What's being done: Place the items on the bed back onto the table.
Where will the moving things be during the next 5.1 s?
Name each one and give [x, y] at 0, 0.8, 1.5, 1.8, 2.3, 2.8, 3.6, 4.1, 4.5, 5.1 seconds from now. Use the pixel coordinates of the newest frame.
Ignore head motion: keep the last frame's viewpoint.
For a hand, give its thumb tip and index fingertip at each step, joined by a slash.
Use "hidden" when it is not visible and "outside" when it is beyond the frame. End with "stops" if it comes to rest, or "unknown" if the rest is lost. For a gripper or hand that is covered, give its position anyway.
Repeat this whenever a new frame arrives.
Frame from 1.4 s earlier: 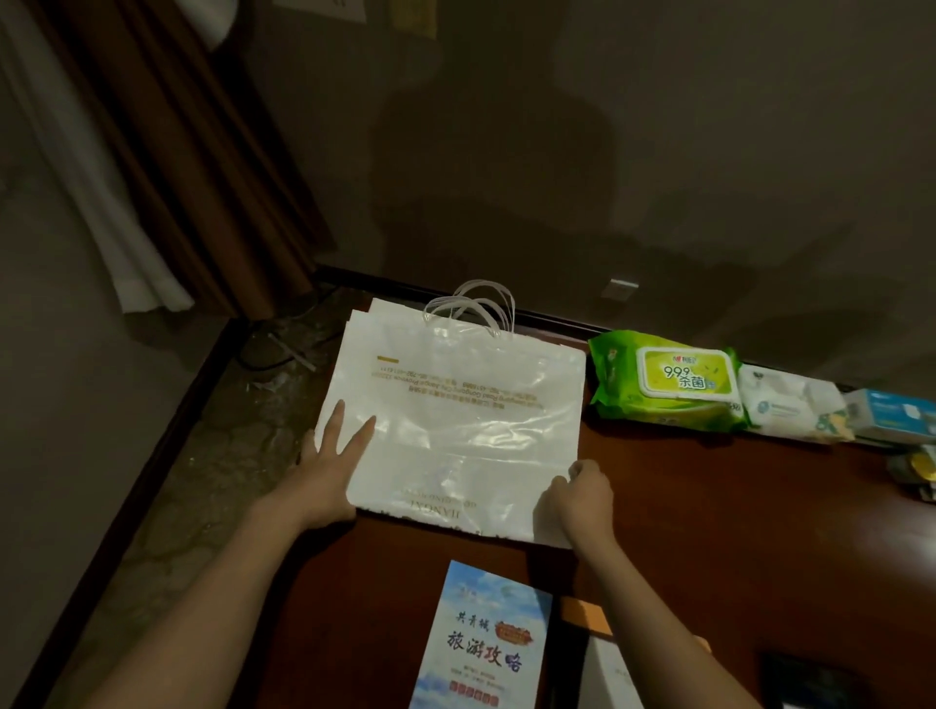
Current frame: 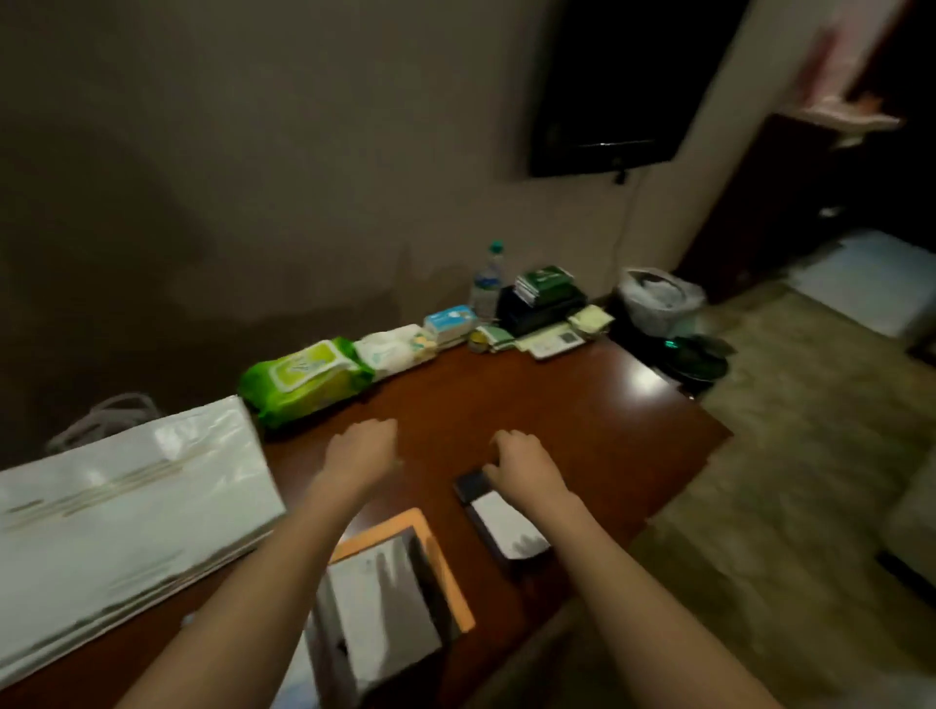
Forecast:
left hand: [400, 455]/[393, 441] outside outside outside outside outside outside unknown
right hand: [488, 457]/[493, 441] outside outside outside outside outside outside outside outside outside/[277, 696]

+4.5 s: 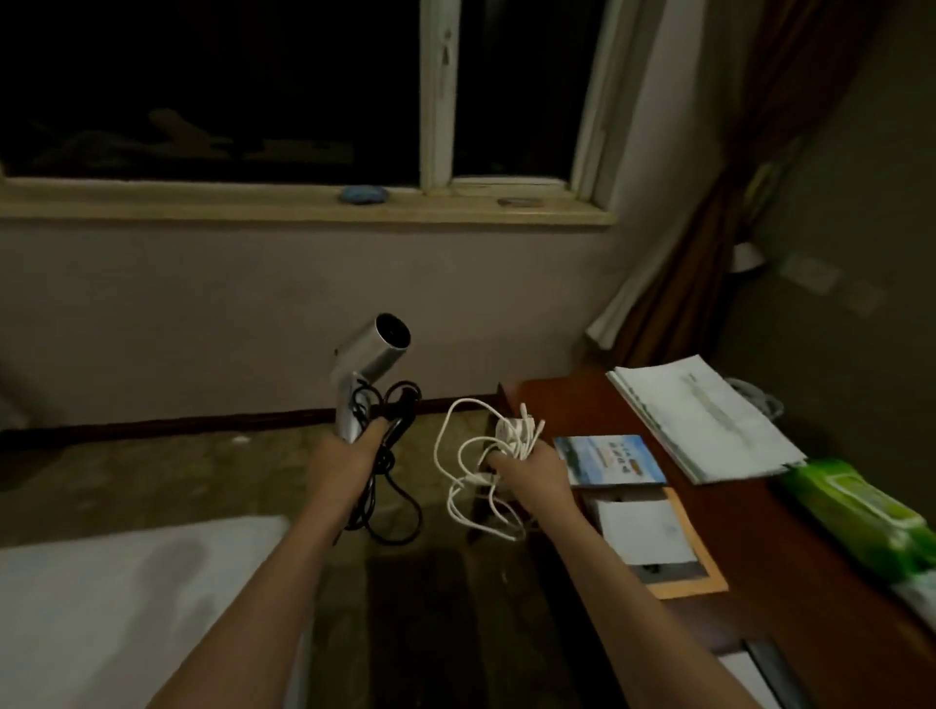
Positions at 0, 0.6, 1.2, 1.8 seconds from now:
silver hair dryer with black cord: [360, 383] [556, 314] [687, 324] [707, 345]
white charger with coiled cable: [493, 458] [616, 386] [726, 387] [712, 402]
left hand: [382, 417]/[374, 441] [557, 340]/[542, 353] [677, 348]/[657, 352] [695, 366]/[676, 358]
right hand: [492, 452]/[497, 451] [617, 385]/[621, 403] [729, 378]/[742, 390] [720, 393]/[734, 407]

